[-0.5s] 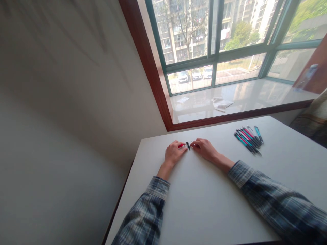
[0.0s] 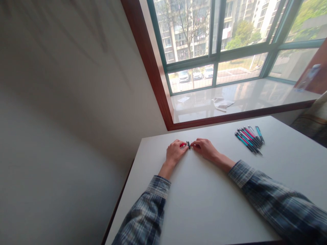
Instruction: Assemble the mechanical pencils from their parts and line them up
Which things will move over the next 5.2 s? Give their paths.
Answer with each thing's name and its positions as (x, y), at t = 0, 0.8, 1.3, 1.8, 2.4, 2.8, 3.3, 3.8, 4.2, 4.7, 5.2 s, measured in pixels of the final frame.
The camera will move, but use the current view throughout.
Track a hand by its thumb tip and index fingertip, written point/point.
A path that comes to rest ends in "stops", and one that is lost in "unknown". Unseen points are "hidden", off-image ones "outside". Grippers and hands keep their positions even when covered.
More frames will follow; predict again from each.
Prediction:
pink pencil barrel: (182, 145) (183, 145) (182, 144) (182, 144) (182, 144) (181, 144) (182, 143) (175, 141) (170, 141) (168, 144) (170, 146)
thin white lead tube: (193, 145) (193, 145) (192, 144) (192, 144) (192, 145) (193, 145) (192, 144) (186, 146) (182, 155) (182, 158) (181, 155)
left hand: (187, 146)/(187, 145) (187, 146)/(187, 146) (187, 146)/(187, 146) (187, 146)/(187, 146) (186, 146)/(187, 147) (185, 144)/(186, 144) (185, 143)/(186, 144) (179, 141)/(181, 141) (174, 140)/(176, 141) (171, 144)/(173, 144) (174, 145)/(177, 146)
right hand: (195, 146)/(190, 147) (195, 145)/(189, 143) (195, 145)/(189, 144) (195, 145)/(190, 145) (195, 145)/(190, 146) (195, 145)/(190, 145) (195, 145)/(190, 145) (190, 152)/(185, 153) (187, 158)/(182, 161) (186, 171)/(183, 173) (184, 166)/(184, 170)

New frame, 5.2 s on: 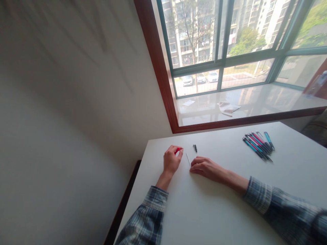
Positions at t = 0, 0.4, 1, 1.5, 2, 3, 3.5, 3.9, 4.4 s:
pink pencil barrel: (178, 150) (179, 152) (180, 151) (180, 151) (180, 151) (184, 158) (187, 162) (188, 159) (199, 151)
thin white lead tube: (189, 160) (190, 156) (192, 153) (193, 153) (193, 153) hidden hidden hidden hidden
right hand: (192, 171)/(191, 176) (192, 165)/(191, 170) (194, 162)/(193, 167) (194, 162)/(193, 167) (194, 163)/(193, 167) (193, 163)/(191, 162) (190, 167)/(190, 160) (191, 167)/(188, 163) (202, 148)/(201, 146)

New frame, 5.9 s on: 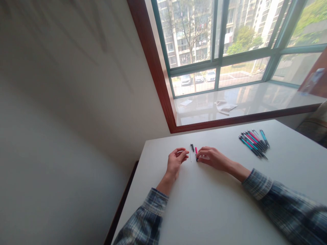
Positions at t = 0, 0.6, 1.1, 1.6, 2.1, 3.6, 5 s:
left hand: (189, 151)/(186, 150) (191, 153)/(188, 153) (191, 153)/(188, 153) (194, 154)/(192, 154) (193, 153)/(191, 150) (186, 152)/(187, 150) (187, 154)/(189, 151)
right hand: (199, 160)/(197, 160) (199, 160)/(196, 160) (198, 160)/(196, 159) (197, 154)/(195, 154) (198, 150)/(196, 152) (195, 149)/(194, 152) (196, 143)/(196, 145)

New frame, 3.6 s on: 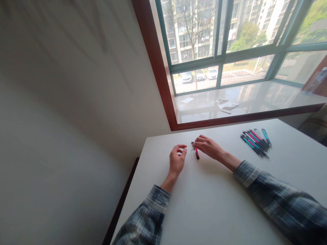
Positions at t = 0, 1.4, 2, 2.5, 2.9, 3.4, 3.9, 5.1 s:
left hand: (186, 149)/(187, 147) (186, 150)/(188, 148) (189, 156)/(195, 155) (191, 156)/(197, 155) (190, 156)/(196, 155) (190, 156)/(195, 155) (187, 154)/(192, 153) (187, 152)/(192, 151)
right hand: (195, 146)/(193, 149) (196, 141)/(195, 142) (198, 141)/(197, 141) (193, 146)/(192, 147) (193, 147)/(192, 147) (194, 147)/(193, 147) (211, 137)/(209, 138) (239, 135)/(236, 133)

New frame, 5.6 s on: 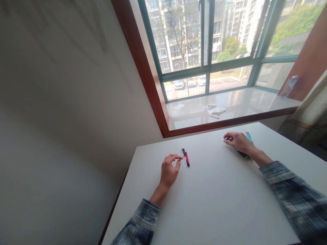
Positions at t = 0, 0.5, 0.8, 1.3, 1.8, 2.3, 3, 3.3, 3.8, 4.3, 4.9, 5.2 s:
teal mechanical pencil: (233, 146) (199, 149) (186, 162) (189, 163) (189, 160) (188, 162) (188, 162) (188, 162) (184, 159) (175, 157) (170, 158) (171, 156)
small metal pencil tip: hidden (191, 142) (187, 146) (200, 158) hidden hidden hidden (197, 155) (198, 150) (192, 158) (189, 148) (188, 147)
black pencil grip sleeve: hidden (195, 145) (187, 152) (195, 160) (193, 158) (192, 158) (192, 159) (193, 159) (188, 153) (179, 150) (178, 149) (177, 148)
left hand: (179, 160)/(183, 159) (182, 157)/(186, 158) (187, 160)/(189, 160) (189, 165)/(191, 164) (187, 160)/(191, 164) (187, 160)/(190, 167) (186, 159)/(190, 167) (187, 159)/(190, 167) (183, 156)/(187, 162) (175, 154)/(180, 158) (173, 153)/(179, 157) (173, 152)/(178, 156)
right hand: (225, 140)/(225, 139) (205, 155)/(205, 155) (191, 184)/(187, 187) (200, 154)/(208, 163) (198, 154)/(199, 160) (197, 156)/(195, 156) (197, 156)/(194, 156) (198, 155)/(196, 152) (200, 153)/(198, 149) (198, 164)/(191, 160) (190, 149)/(188, 145) (190, 149)/(188, 145)

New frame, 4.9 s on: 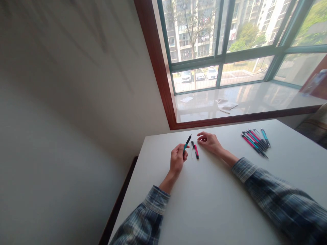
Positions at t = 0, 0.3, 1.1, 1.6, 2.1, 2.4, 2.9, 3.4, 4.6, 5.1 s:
teal mechanical pencil: (185, 146) (186, 145) (186, 144) (194, 151) (201, 155) (199, 154) (199, 153) stops
black pencil grip sleeve: (189, 140) (188, 139) (188, 139) (200, 147) (205, 153) (203, 151) (202, 150) (203, 149) (202, 150) (214, 136)
left hand: (184, 143)/(189, 148) (184, 142)/(188, 147) (187, 144)/(187, 146) (196, 152)/(195, 151) (202, 157)/(201, 157) (200, 154)/(200, 159) (197, 153)/(200, 160) stops
right hand: (199, 142)/(197, 137) (199, 141)/(197, 137) (199, 141)/(197, 137) (203, 148)/(211, 151) (204, 148)/(214, 155) (205, 149)/(206, 151) (205, 149)/(204, 144) (206, 150)/(203, 141) (206, 150)/(203, 142) (217, 136)/(216, 129)

